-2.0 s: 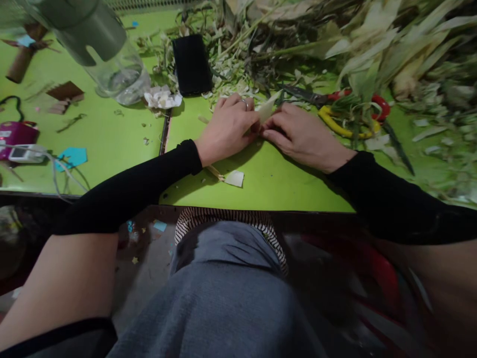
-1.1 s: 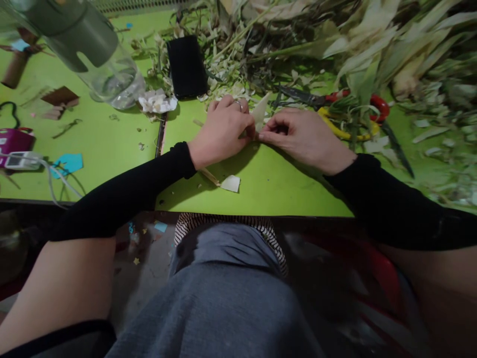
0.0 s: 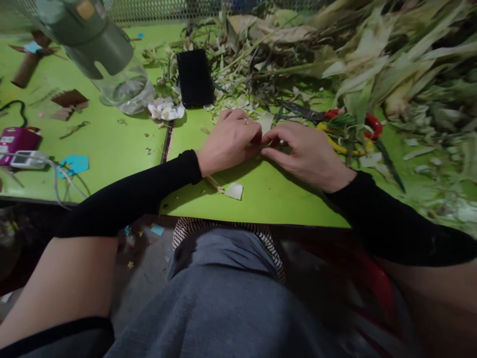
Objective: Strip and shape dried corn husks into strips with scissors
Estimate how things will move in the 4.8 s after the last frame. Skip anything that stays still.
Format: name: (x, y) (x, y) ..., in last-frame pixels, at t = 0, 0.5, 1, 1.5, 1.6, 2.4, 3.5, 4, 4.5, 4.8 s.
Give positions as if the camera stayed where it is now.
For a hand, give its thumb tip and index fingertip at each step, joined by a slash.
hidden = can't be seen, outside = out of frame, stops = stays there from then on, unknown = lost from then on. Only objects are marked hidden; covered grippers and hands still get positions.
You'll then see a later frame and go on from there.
small pale corn husk piece: (265, 125) (270, 127) (281, 81) (283, 68) (279, 71) (289, 89) (266, 109) (287, 82) (283, 82) (278, 92)
left hand: (253, 144)/(253, 144) (253, 143)/(260, 141) (275, 94)/(273, 96) (276, 101)/(264, 98) (274, 102)/(266, 92) (278, 106)/(270, 113) (275, 104)/(267, 105) (284, 101)/(262, 110) (280, 102)/(257, 109) (276, 104)/(265, 106)
right hand: (260, 150)/(260, 149) (265, 145)/(262, 145) (280, 94)/(278, 97) (273, 107)/(269, 107) (273, 107)/(270, 108) (270, 115)/(274, 115) (263, 106)/(273, 108) (269, 97)/(277, 107) (266, 102)/(276, 108) (267, 103)/(277, 108)

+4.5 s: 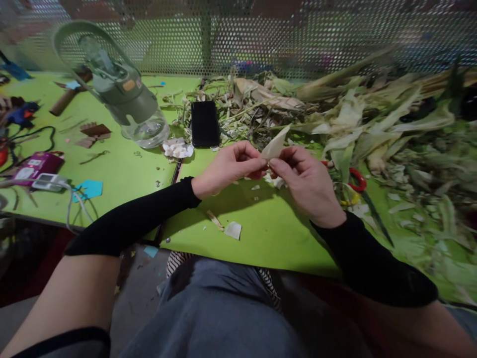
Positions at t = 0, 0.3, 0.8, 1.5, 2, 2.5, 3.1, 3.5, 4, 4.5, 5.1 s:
small pale corn husk piece: (275, 145) (272, 152) (290, 150) (281, 153) (285, 151) (272, 159) (277, 156) (270, 160) (283, 172) (286, 170) (271, 153)
left hand: (273, 160)/(254, 161) (270, 160)/(261, 159) (279, 171)/(263, 166) (269, 160)/(260, 159) (275, 170)/(262, 166) (269, 157)/(260, 159) (276, 155)/(260, 161) (274, 162)/(263, 162) (286, 171)/(265, 172) (268, 176)/(264, 173) (268, 158)/(260, 156)
right hand: (262, 160)/(270, 162) (262, 162)/(271, 163) (264, 157)/(270, 165) (266, 157)/(269, 164) (267, 155)/(272, 166) (261, 168)/(266, 163) (264, 161)/(272, 160) (261, 165)/(271, 166) (271, 163)/(278, 161) (268, 160)/(274, 162) (270, 153)/(273, 160)

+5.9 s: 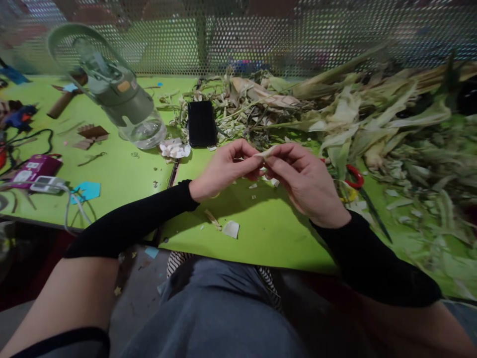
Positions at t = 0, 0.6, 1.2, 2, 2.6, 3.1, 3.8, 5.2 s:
small pale corn husk piece: (266, 153) (272, 154) (264, 163) (266, 158) (263, 161) (268, 160) (264, 161) (262, 165)
left hand: (269, 158)/(253, 160) (278, 170)/(255, 163) (263, 162)/(256, 159) (268, 157)/(261, 159) (272, 159)/(257, 162) (277, 162)/(258, 162) (270, 162)/(258, 161) (265, 161)/(250, 161)

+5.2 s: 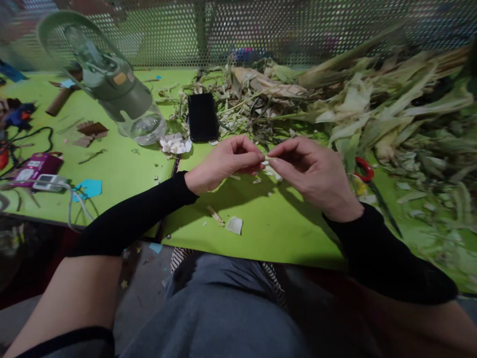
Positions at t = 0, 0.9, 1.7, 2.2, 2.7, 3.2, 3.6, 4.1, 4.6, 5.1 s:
small pale corn husk piece: (266, 159) (268, 145) (264, 156) (270, 146) (263, 154) (263, 157) (262, 157) (263, 155) (263, 152) (263, 151)
left hand: (270, 155)/(254, 155) (268, 149)/(262, 150) (264, 156)/(262, 153) (280, 149)/(272, 146) (270, 159)/(262, 157) (263, 160)/(261, 144) (260, 161)/(263, 145) (265, 160)/(266, 151) (258, 165)/(267, 147) (264, 153)/(265, 149)
right hand: (264, 160)/(267, 158) (269, 148)/(273, 146) (260, 160)/(263, 163) (267, 153)/(274, 155) (265, 154)/(268, 160) (264, 158)/(265, 168) (265, 165)/(262, 174) (267, 165)/(266, 178) (262, 162)/(260, 165) (266, 154)/(270, 156)

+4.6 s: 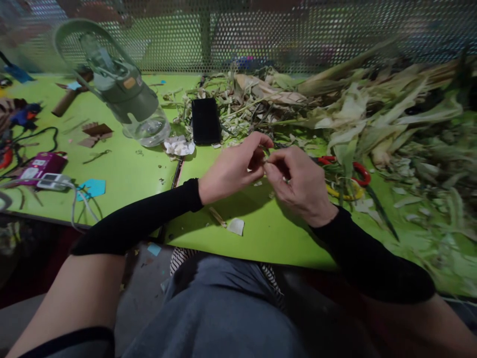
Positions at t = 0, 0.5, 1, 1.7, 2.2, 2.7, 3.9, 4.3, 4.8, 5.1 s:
small pale corn husk piece: (265, 156) (265, 155) (271, 153) (269, 159) (274, 157) (273, 155) (255, 125) (251, 113) (235, 87) (235, 88)
scissors with red and yellow handles: (332, 170) (332, 170) (332, 170) (332, 170) (332, 170) (332, 170) (332, 170) (332, 170) (332, 170) (325, 158)
left hand: (260, 168)/(269, 152) (267, 157)/(267, 153) (283, 155)/(271, 156) (289, 162)/(264, 169) (284, 158)/(267, 164) (275, 159)/(267, 167) (257, 128)/(247, 135) (255, 114)/(240, 125) (241, 91)/(228, 105) (240, 90)/(226, 106)
right hand: (264, 165)/(262, 168) (269, 158)/(272, 159) (270, 156)/(272, 155) (275, 159)/(264, 165) (274, 157)/(275, 156) (285, 147)/(285, 143) (353, 154)/(347, 153) (360, 167)/(356, 172) (300, 117)/(304, 122) (320, 163)/(320, 162)

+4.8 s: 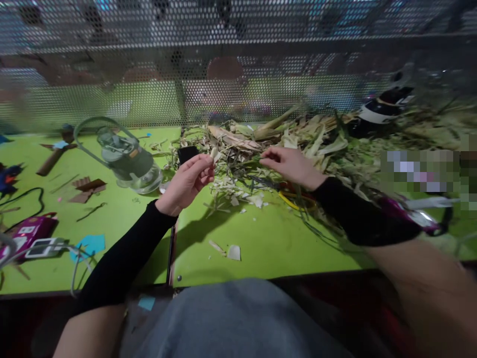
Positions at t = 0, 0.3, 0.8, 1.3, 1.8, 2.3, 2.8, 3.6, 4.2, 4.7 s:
small pale corn husk piece: (213, 154) (213, 153) (234, 151) (223, 142) (217, 137) (215, 140) (218, 138) (222, 135) (227, 168) (231, 192)
scissors with red and yellow handles: (279, 191) (280, 188) (284, 190) (277, 165) (244, 161) (240, 159) (240, 159) (242, 160) (285, 179) (285, 179)
left hand: (218, 158)/(210, 163) (217, 156)/(208, 162) (238, 154)/(227, 160) (226, 141)/(222, 145) (214, 133)/(213, 136) (218, 136)/(216, 139) (220, 134)/(218, 140) (219, 135)/(219, 138) (243, 196)/(239, 204) (233, 192)/(229, 200)
right hand: (258, 160)/(262, 162) (281, 187)/(281, 186) (295, 196)/(293, 195) (263, 176)/(270, 175) (235, 176)/(251, 157) (234, 169)/(247, 154) (233, 167)/(246, 159) (236, 166)/(246, 170) (278, 190)/(272, 179) (235, 192)/(232, 197)

